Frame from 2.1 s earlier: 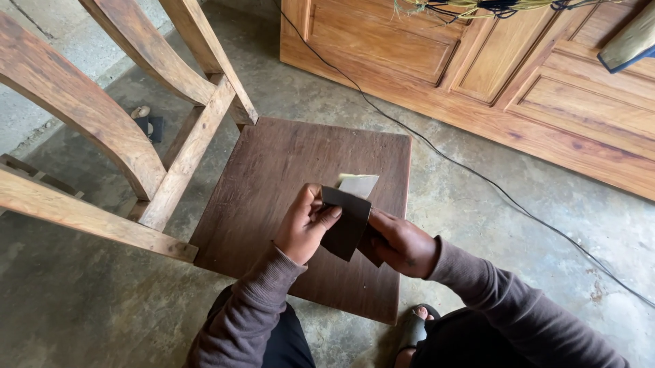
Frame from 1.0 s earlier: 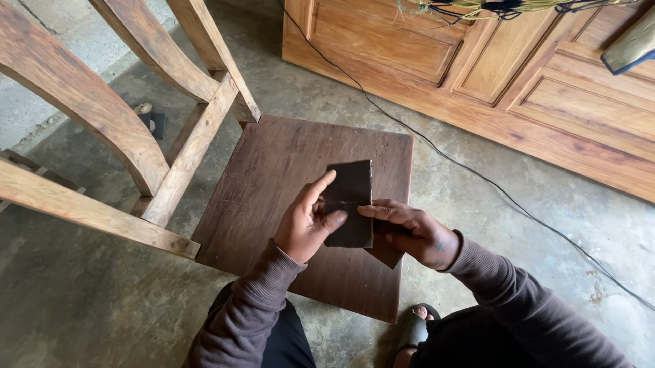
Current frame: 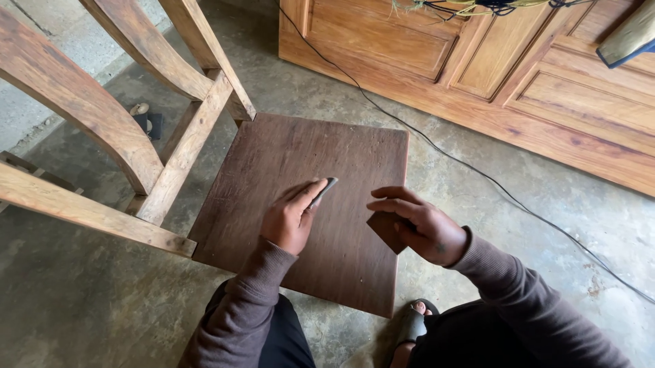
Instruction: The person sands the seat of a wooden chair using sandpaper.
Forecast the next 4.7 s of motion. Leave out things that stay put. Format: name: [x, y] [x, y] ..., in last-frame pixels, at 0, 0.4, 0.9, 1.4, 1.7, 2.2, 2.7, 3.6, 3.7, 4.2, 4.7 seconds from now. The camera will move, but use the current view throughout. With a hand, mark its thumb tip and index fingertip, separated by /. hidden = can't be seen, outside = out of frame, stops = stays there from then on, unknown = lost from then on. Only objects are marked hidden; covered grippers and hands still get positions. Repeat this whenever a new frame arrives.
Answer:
dark gray folded sandpaper: [322, 192] [320, 220] [322, 215] [316, 238] [324, 193] [317, 230] [331, 151] [336, 160] [334, 189] [335, 152] [327, 217]
brown sandpaper piece: [388, 231] [391, 319] [399, 316] [401, 313] [401, 314] [404, 317] [385, 321] stops
left hand: [318, 202]/[320, 181] [326, 238]/[325, 210] [328, 228]/[325, 205] [325, 259]/[318, 231] [331, 203]/[324, 183] [328, 249]/[322, 222] [339, 163]/[332, 144] [343, 170]/[335, 152] [338, 204]/[334, 183] [338, 164]/[335, 145] [334, 239]/[333, 214]
right hand: [400, 229]/[370, 209] [389, 329]/[365, 315] [394, 318]/[373, 305] [397, 313]/[375, 302] [397, 315]/[374, 302] [400, 313]/[376, 305] [392, 321]/[354, 288] [393, 328]/[350, 292] [395, 329]/[350, 293] [398, 338]/[351, 298] [400, 336]/[353, 297]

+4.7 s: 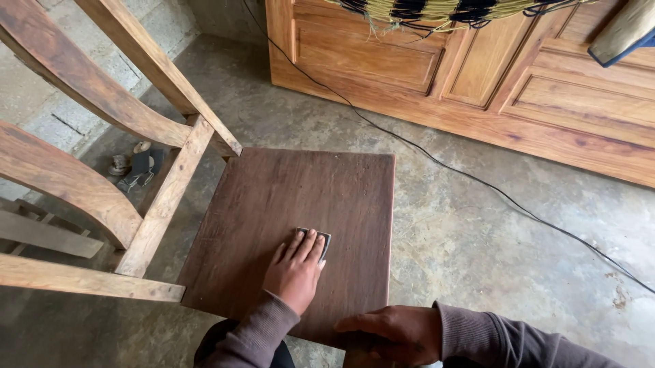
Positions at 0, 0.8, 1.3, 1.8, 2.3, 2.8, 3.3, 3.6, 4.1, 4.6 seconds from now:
dark gray folded sandpaper: [315, 241] [318, 220] [319, 156] [319, 168] [319, 243] [336, 161] [344, 208] [345, 160] [342, 190] [337, 208]
left hand: [323, 263]/[321, 237] [324, 235]/[322, 212] [326, 166]/[321, 149] [326, 178]/[321, 161] [325, 260]/[324, 235] [344, 172]/[338, 156] [351, 222]/[346, 201] [353, 170]/[348, 153] [348, 203]/[344, 183] [343, 222]/[338, 200]
right hand: outside/[336, 328] [377, 362]/[335, 329] [371, 358]/[335, 330] [376, 360]/[334, 332] [376, 363]/[337, 335] [376, 362]/[333, 333] [377, 365]/[334, 336] [375, 364]/[333, 333] [368, 365]/[328, 336] [374, 366]/[330, 338]

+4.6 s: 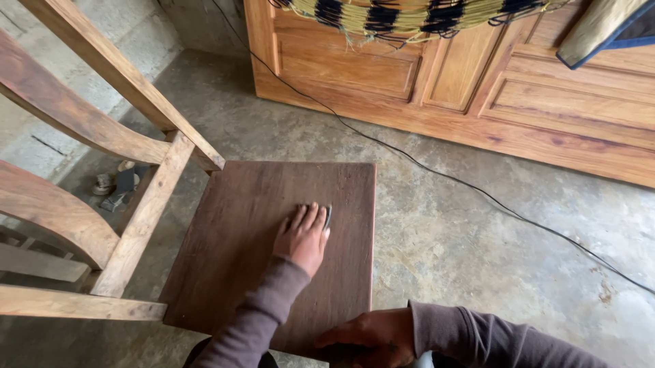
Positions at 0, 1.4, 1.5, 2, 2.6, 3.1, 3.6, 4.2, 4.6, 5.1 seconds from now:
dark gray folded sandpaper: [321, 216] [325, 218] [325, 245] [340, 172] [337, 166] [339, 232] [347, 204] [352, 169] [348, 219] [349, 225]
left hand: [327, 229]/[322, 208] [331, 232]/[325, 212] [335, 257]/[330, 233] [347, 181]/[340, 165] [347, 174]/[340, 159] [346, 246]/[342, 223] [354, 217]/[349, 195] [360, 180]/[352, 163] [354, 232]/[349, 211] [352, 243]/[350, 220]

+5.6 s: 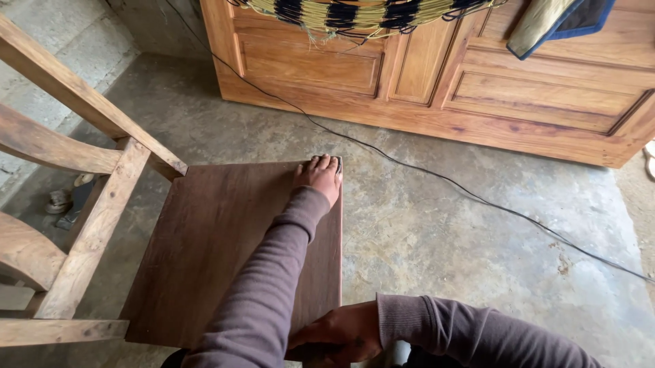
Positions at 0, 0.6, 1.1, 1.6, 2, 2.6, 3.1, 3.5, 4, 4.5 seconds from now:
dark gray folded sandpaper: [332, 164] [331, 179] [329, 224] [336, 182] [326, 189] [324, 221] [328, 213] [333, 187] [321, 250] [317, 170]
left hand: [342, 175]/[335, 159] [340, 192]/[334, 173] [339, 237]/[334, 213] [346, 194]/[338, 175] [332, 201]/[325, 182] [332, 231]/[325, 211] [334, 230]/[329, 208] [342, 197]/[335, 178] [329, 263]/[326, 237] [326, 181]/[320, 164]

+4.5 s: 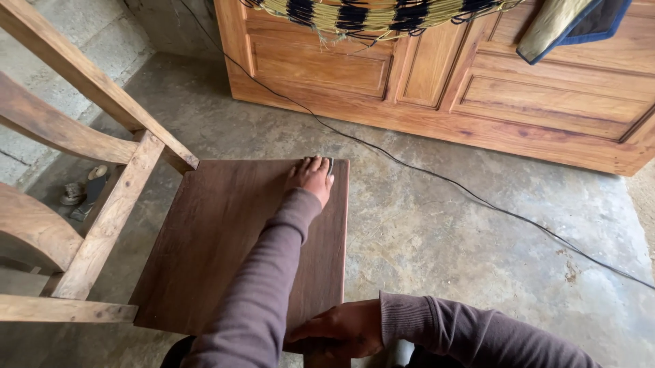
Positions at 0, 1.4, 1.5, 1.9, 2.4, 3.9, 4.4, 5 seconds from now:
dark gray folded sandpaper: [323, 166] [339, 157] [339, 158] [326, 244] [320, 217] [293, 181] [304, 238] [310, 253]
left hand: [332, 176]/[326, 160] [350, 168]/[343, 152] [351, 172]/[344, 154] [331, 260]/[329, 235] [325, 233]/[320, 210] [303, 196]/[296, 178] [309, 253]/[306, 231] [317, 274]/[316, 250]

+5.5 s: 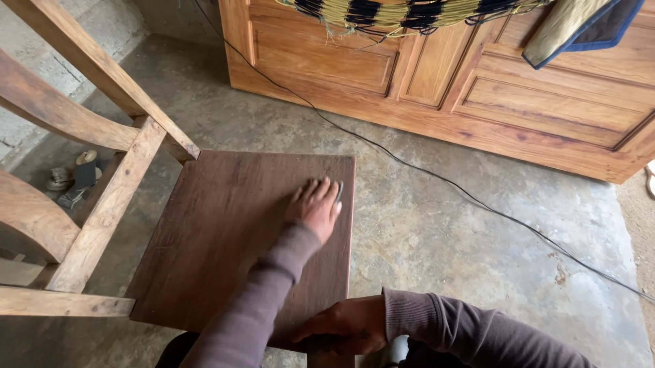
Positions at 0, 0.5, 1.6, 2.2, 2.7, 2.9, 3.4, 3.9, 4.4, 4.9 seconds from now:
dark gray folded sandpaper: [333, 190] [333, 192] [338, 215] [342, 174] [341, 191] [340, 164] [331, 202] [327, 210] [324, 160] [316, 232]
left hand: [340, 205]/[335, 184] [342, 204]/[338, 186] [343, 228]/[339, 209] [350, 186]/[342, 170] [345, 199]/[342, 184] [348, 175]/[341, 161] [337, 215]/[333, 195] [332, 223]/[327, 202] [332, 171]/[327, 157] [322, 246]/[320, 224]
right hand: [342, 362]/[293, 343] [342, 359]/[292, 344] [335, 358]/[292, 342] [339, 357]/[291, 338] [338, 355]/[293, 339] [343, 356]/[293, 338] [342, 355]/[296, 338] [343, 355]/[297, 338] [343, 348]/[294, 332] [346, 350]/[296, 335]

